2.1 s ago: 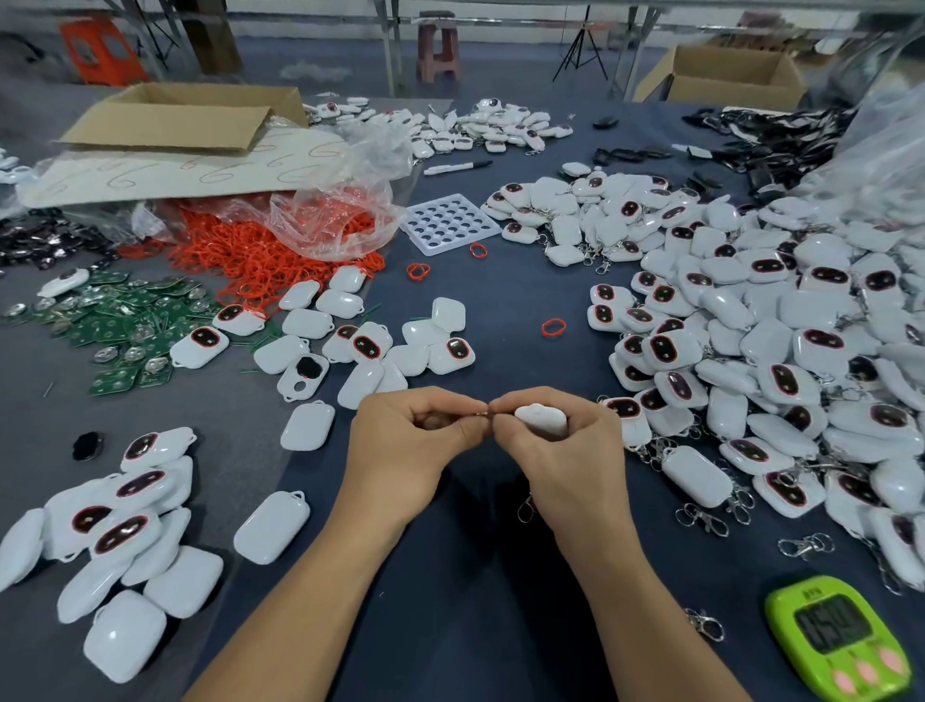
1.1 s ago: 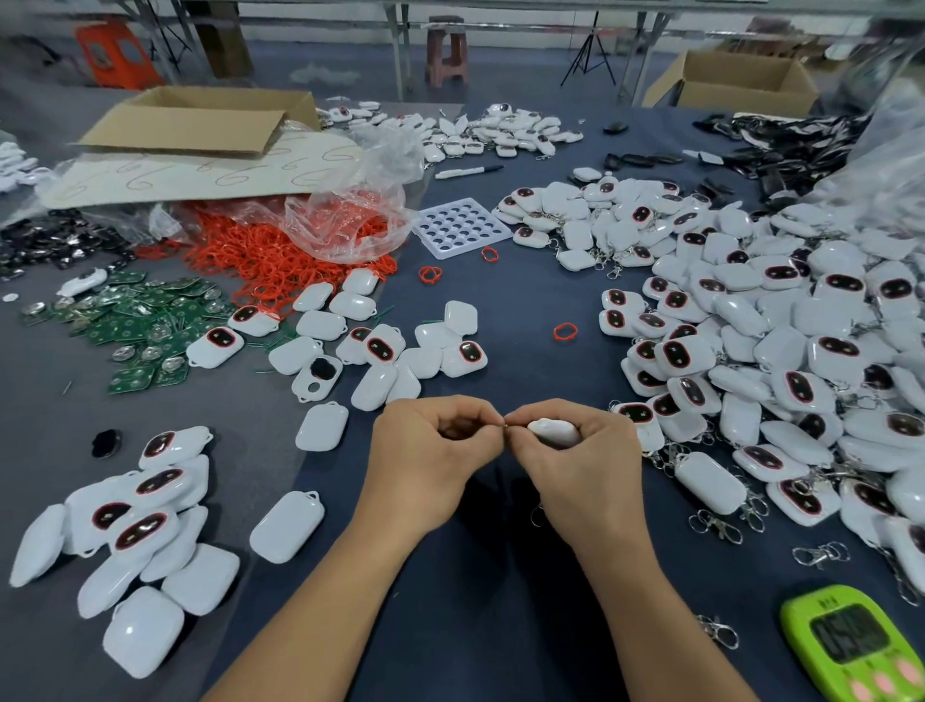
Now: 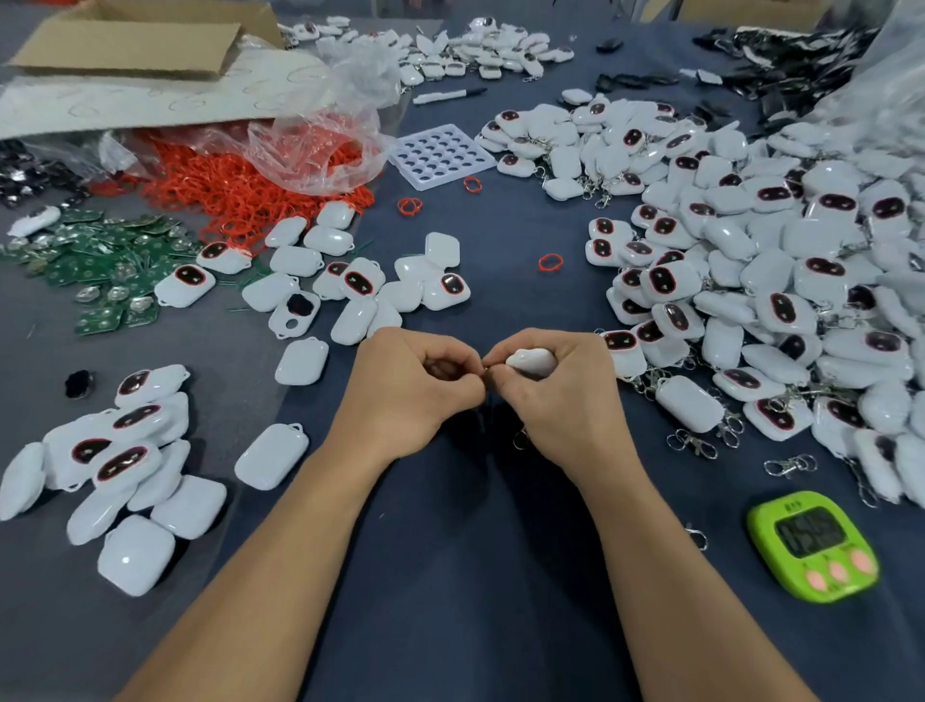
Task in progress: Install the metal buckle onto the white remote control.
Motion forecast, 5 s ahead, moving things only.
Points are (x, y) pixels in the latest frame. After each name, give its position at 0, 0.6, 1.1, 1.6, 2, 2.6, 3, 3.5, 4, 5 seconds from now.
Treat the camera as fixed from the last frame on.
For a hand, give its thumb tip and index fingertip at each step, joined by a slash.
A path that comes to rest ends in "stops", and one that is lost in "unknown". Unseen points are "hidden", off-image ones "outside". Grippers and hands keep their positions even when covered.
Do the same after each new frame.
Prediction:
white remote control: (530, 362) (523, 353) (497, 346) (490, 348) (490, 351) (494, 348) (486, 358) (492, 358) (506, 357) (530, 341)
metal buckle with key ring: (484, 373) (411, 319) (457, 352) (463, 360) (461, 358) (463, 365) (463, 371) (463, 367) (478, 364) (468, 378)
left hand: (474, 388)/(491, 379) (409, 334)/(408, 340) (449, 377)/(450, 373) (450, 384)/(464, 379) (455, 383)/(465, 381) (454, 380)/(468, 368) (456, 382)/(467, 384) (457, 378)/(469, 361) (478, 369)/(480, 368) (481, 387)/(491, 381)
right hand: (498, 370)/(484, 370) (483, 361)/(488, 333) (501, 354)/(501, 327) (503, 340)/(487, 324) (500, 342)/(484, 326) (507, 343)/(494, 326) (494, 344)/(487, 341) (503, 351)/(496, 341) (512, 354)/(509, 338) (528, 334)/(551, 327)

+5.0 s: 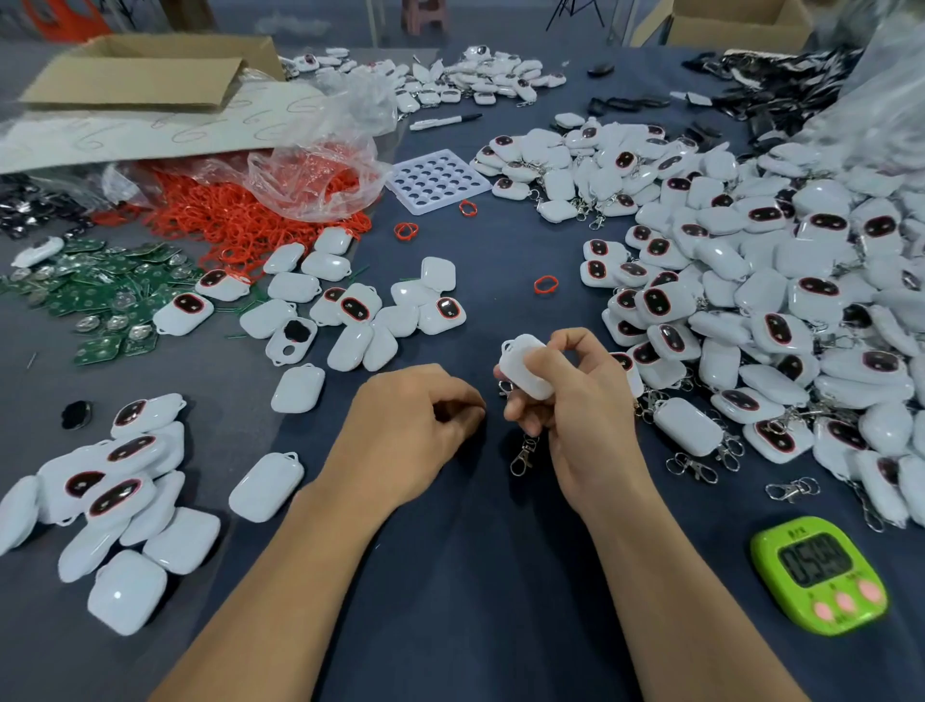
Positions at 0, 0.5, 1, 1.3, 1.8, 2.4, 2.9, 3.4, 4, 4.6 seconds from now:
white remote control: (526, 366) (531, 371) (520, 387) (516, 391) (525, 388) (526, 390) (530, 389) (539, 382) (528, 390) (508, 370)
metal buckle with key ring: (464, 404) (460, 410) (469, 380) (476, 385) (477, 382) (480, 398) (478, 392) (483, 404) (475, 414) (459, 394)
left hand: (478, 412)/(488, 406) (460, 397)/(463, 401) (459, 385)/(467, 364) (466, 384)/(482, 363) (470, 386)/(478, 375) (469, 390)/(491, 374) (471, 391)/(478, 375) (475, 404)/(486, 395) (462, 422)/(477, 414) (460, 397)/(466, 389)
right hand: (524, 358)/(547, 352) (514, 380)/(528, 365) (473, 386)/(469, 388) (479, 398)/(471, 397) (481, 389)/(481, 380) (483, 389)/(480, 388) (484, 390)/(479, 383) (487, 395)/(484, 395) (478, 410)/(475, 409) (502, 379)/(507, 344)

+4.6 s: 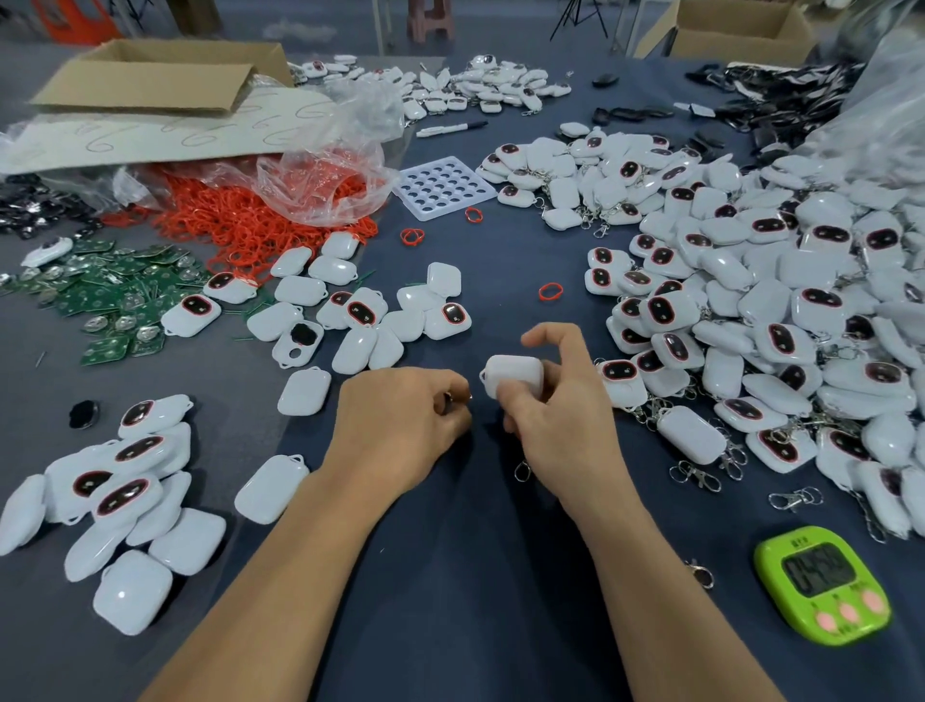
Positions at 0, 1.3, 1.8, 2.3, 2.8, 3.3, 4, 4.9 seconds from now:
metal buckle with key ring: (464, 400) (484, 418) (485, 398) (484, 394) (493, 399) (488, 389) (493, 378) (498, 395)
left hand: (465, 402)/(471, 395) (484, 402)/(490, 402) (481, 382)/(491, 378) (480, 391)/(491, 400) (489, 379)/(500, 382) (487, 393)/(490, 407) (492, 381)/(501, 398) (494, 402)/(506, 421)
right hand: (507, 385)/(513, 350) (507, 375)/(508, 371) (512, 363)/(510, 357) (512, 368)/(511, 357) (514, 365)/(517, 351) (510, 369)/(507, 356) (517, 365)/(509, 353) (518, 377)/(508, 364)

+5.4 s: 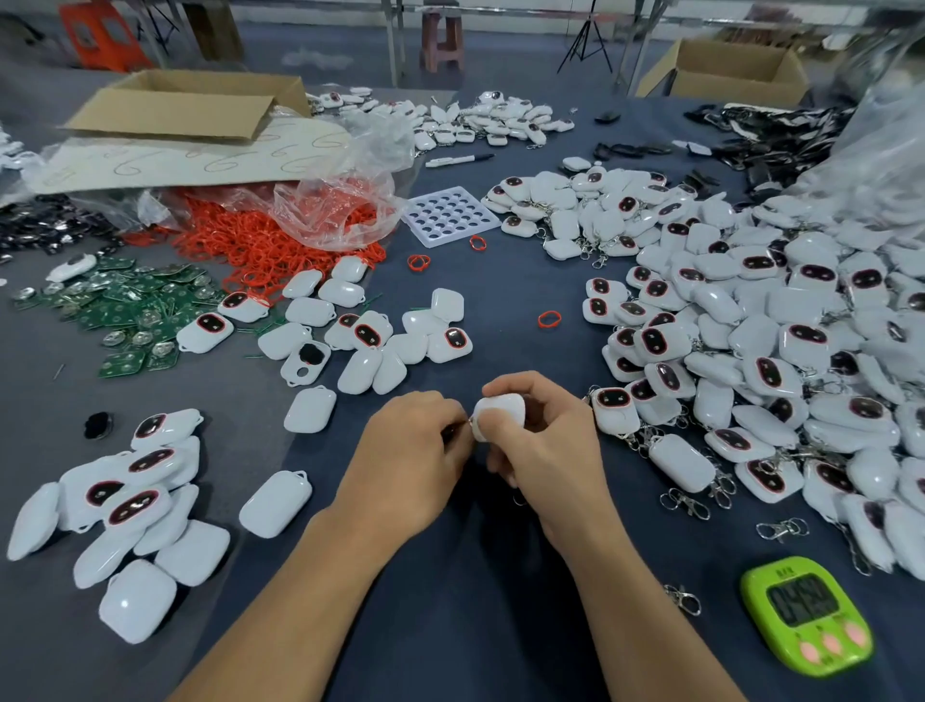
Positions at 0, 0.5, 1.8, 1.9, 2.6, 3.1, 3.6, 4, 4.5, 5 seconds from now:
white remote control: (499, 415) (730, 278) hidden hidden hidden hidden hidden hidden hidden hidden
white remote control: (389, 372) (397, 373) (565, 396) (562, 405) (537, 413) (553, 406) (543, 406) (527, 415) (544, 406) (537, 411)
metal buckle with key ring: hidden (513, 423) (513, 433) (510, 433) (484, 401) (489, 396) (487, 403) (478, 402) (492, 413) (488, 413)
left hand: (468, 422)/(459, 443) (417, 402)/(413, 358) (496, 431)/(508, 417) (494, 431)/(499, 427) (472, 404)/(481, 405) (471, 392)/(476, 385) (483, 411)/(498, 389) (471, 400)/(482, 386) (483, 410)/(491, 397) (479, 425)/(487, 420)
right hand: (486, 420)/(483, 399) (620, 371)/(631, 293) (530, 406)/(540, 397) (523, 416)/(543, 412) (489, 408)/(485, 403) (504, 401)/(505, 401) (493, 402)/(491, 404) (483, 412)/(479, 413) (496, 403)/(491, 400) (491, 413)/(483, 418)

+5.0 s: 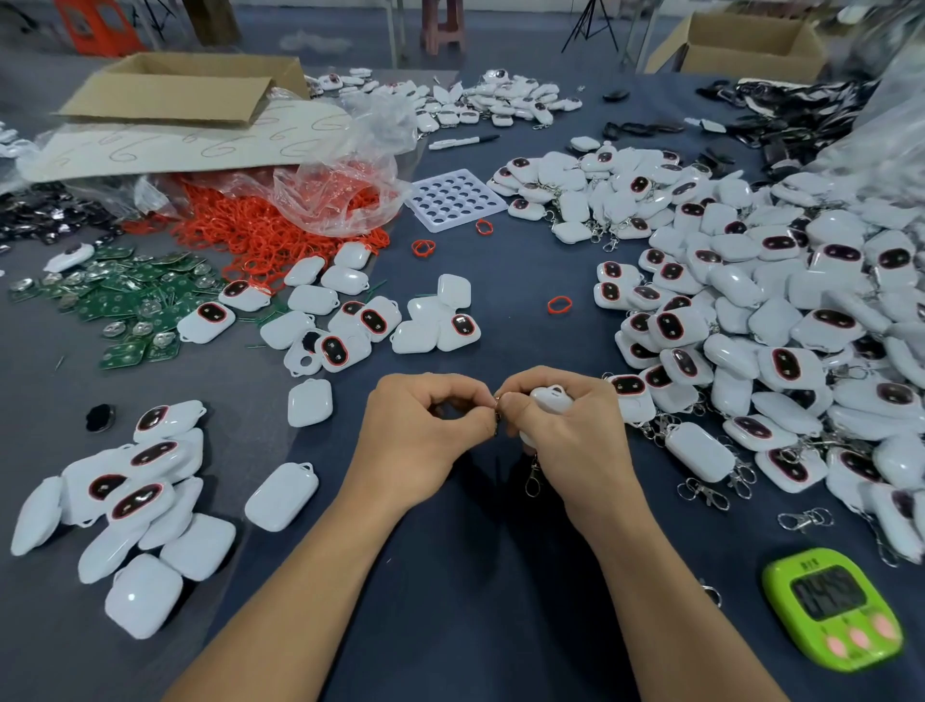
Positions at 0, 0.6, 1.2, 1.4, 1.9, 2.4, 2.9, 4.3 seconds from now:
white remote control: (551, 400) (521, 380) (516, 395) (514, 403) (517, 399) (515, 410) (521, 397) (512, 383)
metal buckle with key ring: (499, 402) (487, 415) (489, 416) (489, 418) (492, 417) (492, 415) (491, 413) (477, 386)
left hand: (490, 415)/(497, 409) (484, 419)/(479, 412) (482, 422)/(489, 424) (485, 420)/(493, 426) (484, 418)/(497, 413) (489, 424)/(483, 429) (490, 403)/(493, 409) (473, 378)/(489, 387)
right hand: (501, 402)/(493, 407) (515, 405)/(493, 364) (517, 393)/(502, 360) (513, 398)/(497, 374) (518, 397)/(500, 380) (513, 406)/(498, 398) (528, 395)/(508, 377) (512, 387)/(500, 365)

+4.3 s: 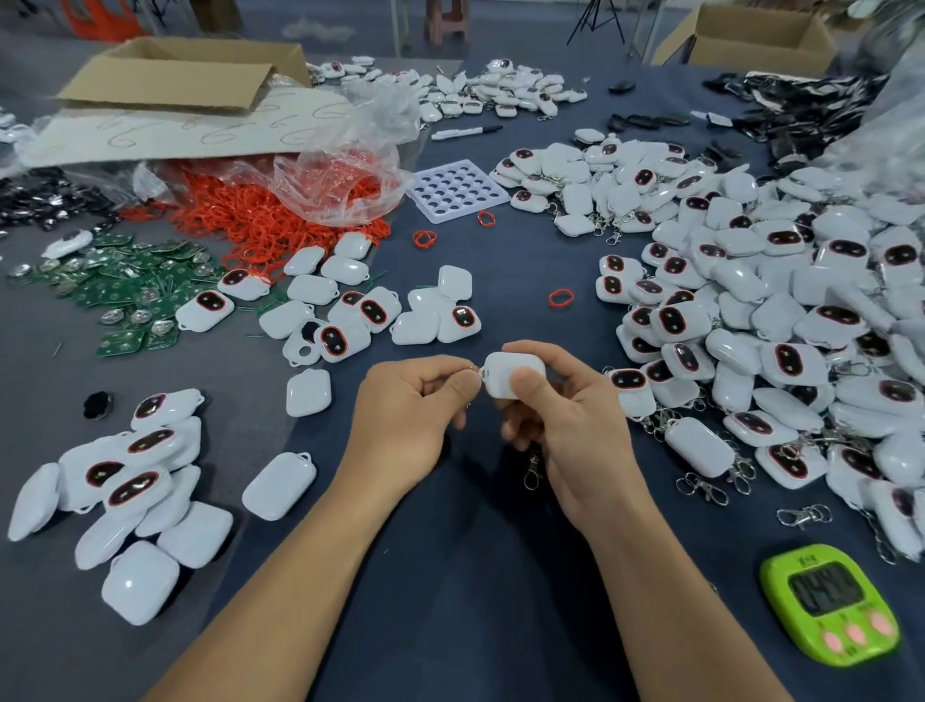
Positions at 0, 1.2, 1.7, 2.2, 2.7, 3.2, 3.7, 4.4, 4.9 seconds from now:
white remote control: (512, 375) (519, 377) (511, 382) (545, 349) hidden hidden hidden hidden hidden
metal buckle with key ring: (477, 378) (486, 384) (481, 393) (513, 348) hidden hidden hidden hidden hidden
white remote control: (415, 329) (415, 329) (415, 329) (415, 329) (422, 322) (462, 346) (551, 372) (551, 391) (544, 392)
metal buckle with key ring: (532, 472) (532, 472) (532, 472) (532, 472) (532, 472) (532, 472) (532, 472) (503, 399) (495, 393)
left hand: (472, 370)/(489, 379) (480, 388)/(484, 395) (476, 393)/(478, 414) (455, 388)/(465, 354) (434, 366)/(428, 323) (469, 353)/(481, 329) (505, 392)/(511, 355) (489, 404)/(505, 394) (485, 395)/(502, 380)
right hand: (512, 379)/(500, 357) (524, 379)/(506, 361) (508, 378)/(498, 368) (544, 362)/(535, 333) (545, 373)/(546, 337) (528, 383)/(508, 347) (542, 372)/(535, 351) (517, 401)/(530, 389) (498, 402)/(511, 396)

